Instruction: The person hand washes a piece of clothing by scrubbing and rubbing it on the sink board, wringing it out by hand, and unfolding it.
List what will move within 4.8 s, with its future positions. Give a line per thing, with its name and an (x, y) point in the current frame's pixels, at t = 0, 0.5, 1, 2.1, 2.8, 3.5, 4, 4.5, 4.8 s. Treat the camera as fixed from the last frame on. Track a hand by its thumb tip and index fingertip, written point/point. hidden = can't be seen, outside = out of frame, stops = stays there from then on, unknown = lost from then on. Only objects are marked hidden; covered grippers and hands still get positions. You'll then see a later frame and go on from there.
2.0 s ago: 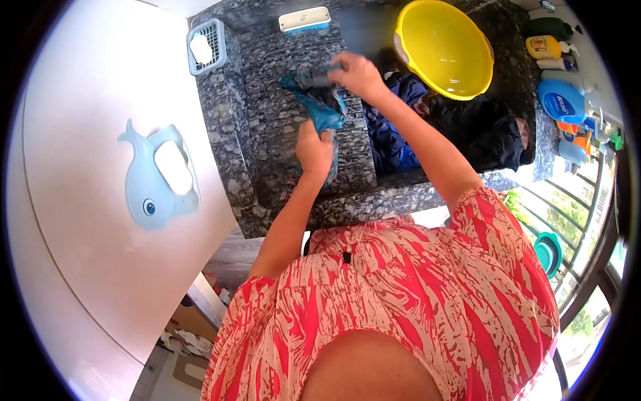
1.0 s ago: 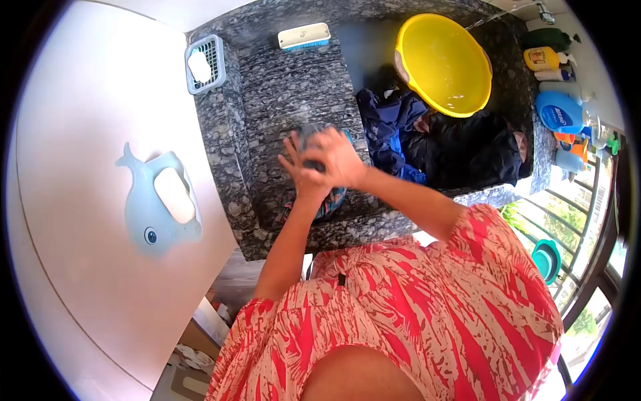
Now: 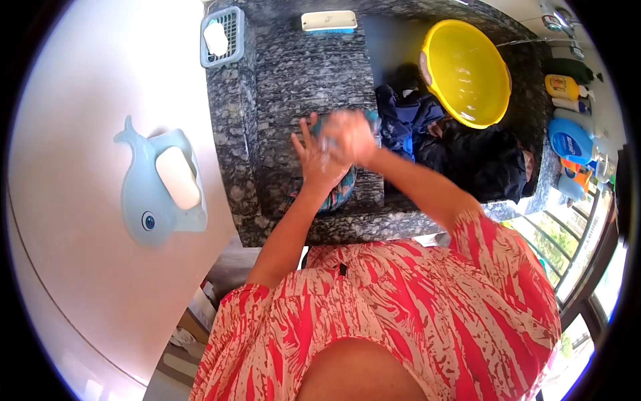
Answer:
teal floral garment: (340, 175) (342, 147) (343, 136) (332, 106) (344, 144) (352, 167) (347, 148) (337, 137) (339, 160)
left hand: (354, 151)/(327, 122) (354, 151)/(326, 122) (356, 149)/(323, 122) (342, 154)/(325, 138) (350, 153)/(307, 124) (350, 149)/(317, 122) (346, 145)/(314, 118) (329, 165)/(320, 149) (344, 139)/(306, 111)
right hand: (324, 146)/(326, 135) (325, 108)/(325, 98) (321, 84)/(323, 74) (330, 140)/(345, 120) (321, 101)/(326, 85) (324, 135)/(325, 129) (317, 98)/(321, 90) (332, 26)/(336, 25) (311, 84)/(314, 63)

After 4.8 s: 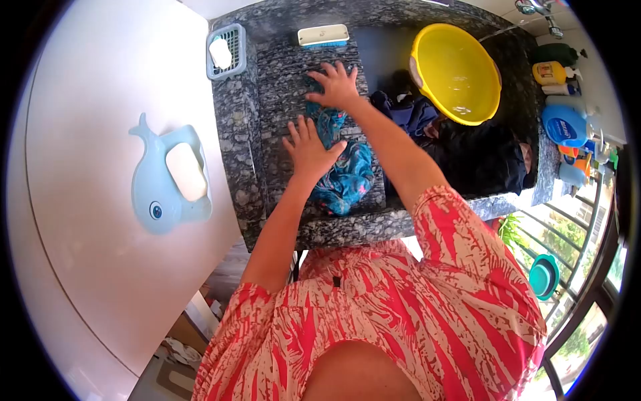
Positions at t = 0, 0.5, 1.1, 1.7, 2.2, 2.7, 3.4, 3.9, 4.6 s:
teal floral garment: (340, 165) (344, 162) (340, 179) (350, 153) (336, 125) (348, 172) (347, 157) (348, 157) (341, 141)
left hand: (344, 144)/(307, 120) (348, 140)/(312, 122) (343, 138)/(321, 108) (334, 140)/(320, 123) (347, 146)/(308, 120) (346, 140)/(311, 113) stops
right hand: (311, 94)/(313, 75) (308, 81)/(312, 71) (317, 128)/(320, 119) (338, 92)/(337, 72) (327, 139)/(348, 107) (331, 121)/(332, 112) (315, 76)/(316, 75) (312, 81)/(312, 78) (378, 42)/(378, 43)

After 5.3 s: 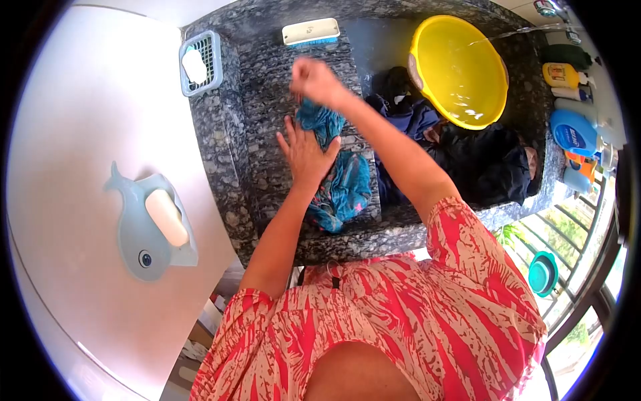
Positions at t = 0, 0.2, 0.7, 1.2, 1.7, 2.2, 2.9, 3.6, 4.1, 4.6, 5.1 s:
teal floral garment: (339, 165) (337, 160) (339, 165) (340, 167) (339, 165) (347, 181) (330, 210) (326, 204) (319, 188) (322, 183) (319, 172)
left hand: (339, 140)/(304, 116) (338, 139)/(302, 113) (341, 137)/(304, 121) (336, 138)/(312, 112) (332, 131)/(308, 110) (344, 123)/(349, 115) (282, 125)/(307, 125) (291, 117)/(305, 122) (257, 136)/(304, 133) (269, 155)/(280, 134) (226, 143)/(226, 118)
right hand: (290, 86)/(295, 81) (307, 48)/(309, 41) (302, 82)/(305, 80) (303, 80)/(304, 74) (303, 84)/(308, 75) (371, 114)/(361, 77) (313, 131)/(313, 143) (280, 138)/(295, 140) (309, 94)/(300, 106) (365, 77)/(363, 107) (347, 162)/(349, 138)

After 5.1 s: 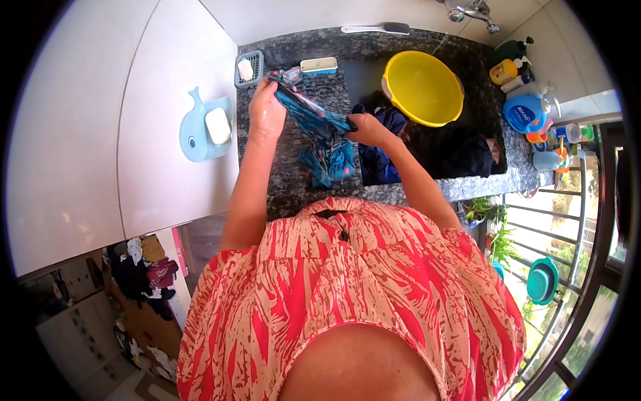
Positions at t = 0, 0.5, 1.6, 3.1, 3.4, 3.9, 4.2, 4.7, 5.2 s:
teal floral garment: (324, 130) (344, 134) (335, 143) (345, 141) (343, 140) (330, 98) (323, 88) (315, 76) (311, 114)
left hand: (274, 83)/(279, 70) (321, 132)/(307, 120) (311, 82)/(322, 86) (304, 54)/(317, 56) (309, 52)/(319, 50) (296, 9)/(310, 10) unknown
right hand: (343, 137)/(344, 122) (394, 101)/(396, 98) (315, 72)/(320, 74) (300, 52)/(310, 62) (290, 57)/(302, 62) (298, 46)/(284, 9) unknown

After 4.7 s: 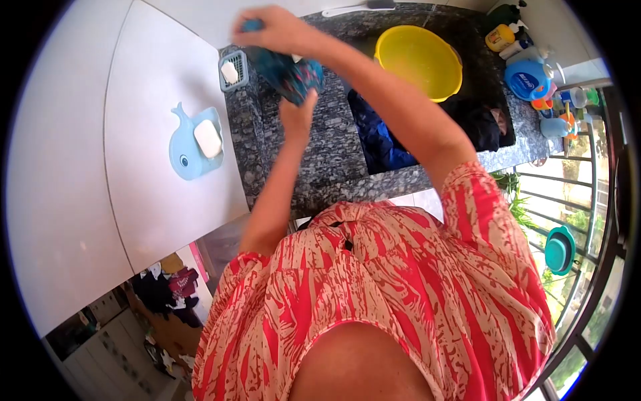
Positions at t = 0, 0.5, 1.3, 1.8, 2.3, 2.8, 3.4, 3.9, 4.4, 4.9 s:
teal floral garment: (290, 72) (300, 108) (300, 102) (300, 102) (302, 99) (307, 101) (300, 99) stops
left hand: (314, 92)/(304, 86) (328, 147)/(290, 135) (333, 141)/(303, 124) (332, 148)/(306, 128) (332, 146)/(307, 125) (331, 146)/(306, 128) (333, 144)/(306, 124) (333, 144)/(305, 125) (335, 144)/(307, 122) (317, 142)/(314, 132)
right hand: (235, 41)/(239, 35) (306, 130)/(308, 121) (296, 105)/(302, 107) (296, 106)/(301, 107) (299, 111)/(304, 109) (319, 68)/(321, 71) (302, 104)/(302, 92) (300, 103)/(304, 98) (309, 115)/(310, 112) (314, 107)/(318, 113)

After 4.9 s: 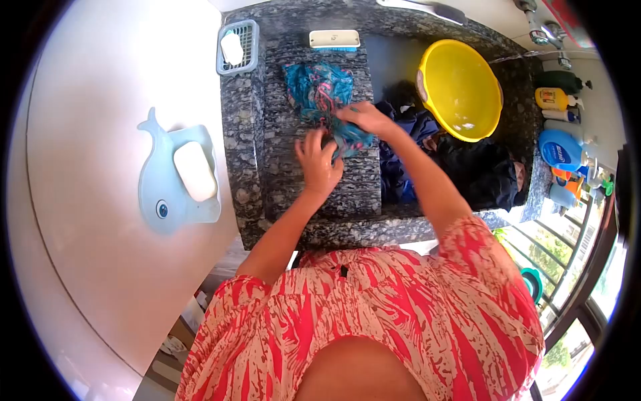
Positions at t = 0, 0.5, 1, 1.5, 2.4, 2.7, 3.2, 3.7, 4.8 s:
teal floral garment: (324, 102) (330, 149) (350, 171) (349, 176) (334, 130) (340, 124) (343, 136) (344, 143) (355, 173)
left hand: (336, 156)/(334, 145) (341, 155)/(307, 132) (347, 153)/(318, 127) (347, 153)/(321, 126) (334, 149)/(312, 128) (344, 163)/(339, 153) (347, 130)/(313, 111) (352, 152)/(322, 125) (351, 145)/(326, 118)
right hand: (340, 114)/(341, 118) (283, 110)/(289, 93) (317, 141)/(320, 127) (323, 149)/(321, 137) (321, 44)/(321, 35) (397, 51)/(401, 48) (314, 83)/(328, 65) (325, 85)/(329, 71) (328, 151)/(335, 144)

